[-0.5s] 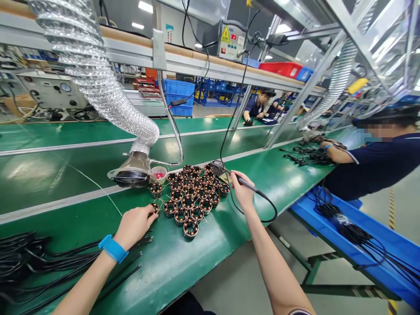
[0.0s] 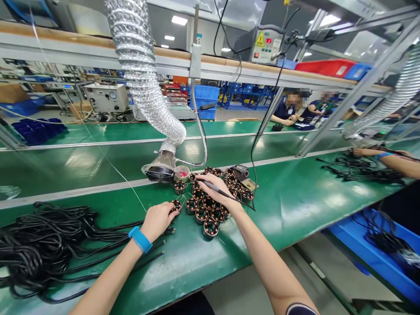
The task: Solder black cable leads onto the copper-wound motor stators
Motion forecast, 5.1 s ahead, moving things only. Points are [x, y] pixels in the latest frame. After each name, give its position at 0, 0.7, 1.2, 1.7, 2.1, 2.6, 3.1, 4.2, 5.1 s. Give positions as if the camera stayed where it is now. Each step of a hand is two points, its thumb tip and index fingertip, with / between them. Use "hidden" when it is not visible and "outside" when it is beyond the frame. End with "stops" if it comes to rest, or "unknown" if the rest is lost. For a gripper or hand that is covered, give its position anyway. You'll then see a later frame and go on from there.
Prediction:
soldering iron: [213, 186] [192, 215] [170, 210] [171, 232] [168, 229] [170, 229] [169, 228] [172, 225] [159, 219]
copper-wound motor stator: [176, 207] [170, 209] [164, 219] [156, 229] [158, 228] [159, 226] [158, 227] [159, 227] [149, 224]
black cable lead: hidden hidden hidden hidden hidden hidden hidden [128, 263] [122, 230]
thin solder wire: [128, 182] [113, 186] [99, 186] [94, 187] [95, 179] [102, 178] [112, 176] [130, 182] [106, 174]
left hand: [177, 211]/[175, 212] [156, 207]/[155, 212] [143, 246]/[139, 249] [142, 233]/[142, 237] [148, 222]/[147, 230] [147, 216]/[147, 225] [152, 224]/[153, 231] [150, 249]/[151, 252] [141, 222]/[146, 220]
right hand: [200, 183]/[195, 178] [185, 206]/[179, 200] [167, 212]/[161, 206] [161, 240]/[156, 230] [157, 234]/[155, 223] [160, 235]/[156, 223] [159, 237]/[155, 225] [161, 235]/[159, 223] [147, 218]/[146, 212]

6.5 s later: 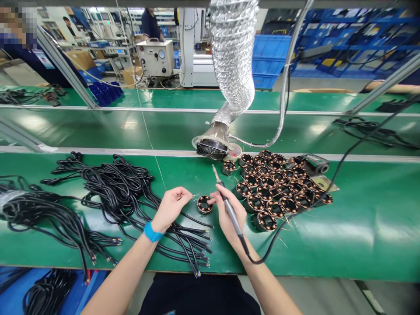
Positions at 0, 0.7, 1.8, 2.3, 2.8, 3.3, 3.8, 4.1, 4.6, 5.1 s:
soldering iron: [228, 205] [233, 220] [236, 217] [236, 217] [232, 214] [206, 199] [207, 202] [215, 202] [212, 200] [230, 218]
thin solder wire: [152, 149] [156, 149] [157, 147] [158, 148] [158, 148] [161, 148] stops
right hand: [218, 197]/[215, 187] [218, 208]/[210, 207] [221, 206]/[213, 204] [222, 206]/[214, 204] [217, 203]/[209, 200] [200, 196]/[191, 186] [201, 199]/[193, 190] [205, 199]/[203, 189] [202, 200]/[199, 186] [219, 208]/[213, 202]

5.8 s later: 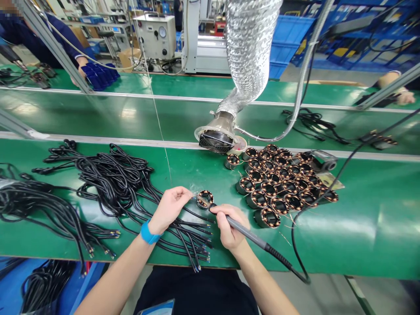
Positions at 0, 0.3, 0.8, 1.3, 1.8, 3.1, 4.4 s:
soldering iron: [236, 225] [236, 225] [237, 223] [239, 222] [207, 202] [219, 203] [237, 230]
thin solder wire: [163, 142] [163, 142] [164, 142] [164, 141] [168, 142] [169, 142] [173, 141]

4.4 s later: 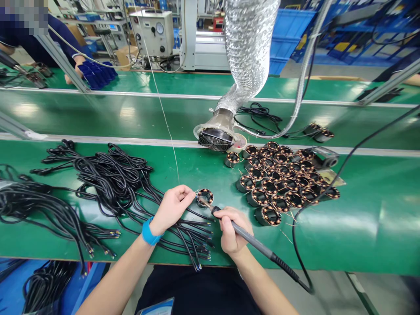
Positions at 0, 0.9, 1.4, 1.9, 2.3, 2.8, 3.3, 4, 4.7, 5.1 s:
soldering iron: [238, 229] [241, 227] [241, 225] [225, 213] [215, 205] [212, 201] [221, 196] [254, 177] [260, 210] [281, 226]
copper-wound motor stator: [205, 198] [205, 198] [205, 198] [205, 198] [202, 198] [205, 194] [207, 191] [192, 166] stops
black cable lead: [182, 196] [183, 196] [181, 198] [183, 198] [181, 198] [184, 203] [185, 208] hidden hidden [183, 183]
thin solder wire: [172, 140] [172, 141] [168, 141] [167, 136] [166, 139] [164, 126] [168, 132] hidden hidden [195, 130]
left hand: [196, 193]/[194, 198] [197, 192]/[195, 199] [197, 196]/[193, 198] [203, 194]/[198, 199] [198, 191]/[192, 199] [205, 196]/[201, 204] [198, 181]/[199, 189] unknown
right hand: [225, 216]/[215, 215] [229, 215]/[218, 209] [230, 214]/[222, 209] unknown

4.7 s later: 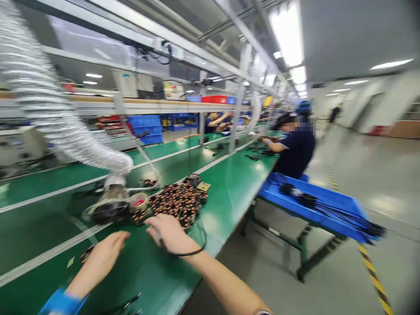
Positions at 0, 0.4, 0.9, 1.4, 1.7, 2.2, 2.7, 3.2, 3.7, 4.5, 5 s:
soldering iron: [160, 240] [171, 239] [166, 246] [131, 261] [125, 265] [127, 263] [126, 260] [128, 259] [130, 255] [134, 244] [122, 254]
copper-wound motor stator: [139, 216] [140, 217] [137, 220] [117, 271] [115, 272] [117, 270] [118, 268] [117, 269] [119, 267] [125, 253] [109, 267]
black cable lead: hidden hidden hidden hidden hidden hidden hidden hidden outside [90, 300] [68, 303]
thin solder wire: hidden [72, 217] [76, 218] [24, 247] [16, 254] [14, 250] [24, 243] [21, 258] [26, 257] [43, 236] [22, 243]
left hand: [129, 233]/[133, 235] [140, 214]/[141, 221] [137, 217]/[139, 224] [106, 270]/[113, 261] [100, 273]/[104, 278] [99, 257]/[104, 272] [104, 259]/[107, 273] [109, 288]/[112, 299] [110, 285]/[112, 292] [107, 281]/[111, 279] [91, 273]/[96, 280]
right hand: [146, 232]/[145, 226] [165, 234]/[157, 227] [160, 241]/[152, 233] [130, 264]/[110, 257] [121, 275]/[102, 262] [121, 273]/[108, 261] [118, 274]/[108, 262] [119, 272]/[110, 258] [121, 269]/[113, 255] [123, 257]/[120, 243] [109, 268]/[104, 250]

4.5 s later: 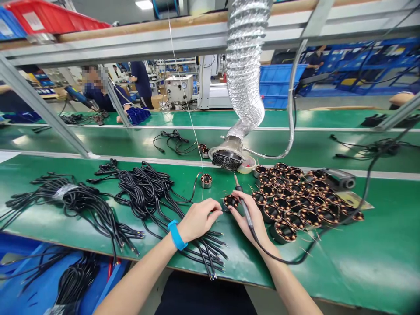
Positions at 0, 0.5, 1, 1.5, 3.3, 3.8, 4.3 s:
soldering iron: [243, 204] [235, 204] [234, 198] [234, 203] hidden hidden [250, 205]
copper-wound motor stator: [231, 202] [221, 203] [220, 207] [223, 203] hidden hidden [221, 204]
black cable lead: [210, 214] [201, 204] [201, 205] [201, 203] hidden hidden hidden
left hand: [222, 213]/[223, 214] [216, 200]/[214, 205] [216, 199]/[215, 211] [218, 202]/[213, 207] unknown
right hand: [232, 205]/[233, 194] [223, 205]/[225, 191] [220, 198]/[223, 187] [220, 202]/[223, 191] unknown

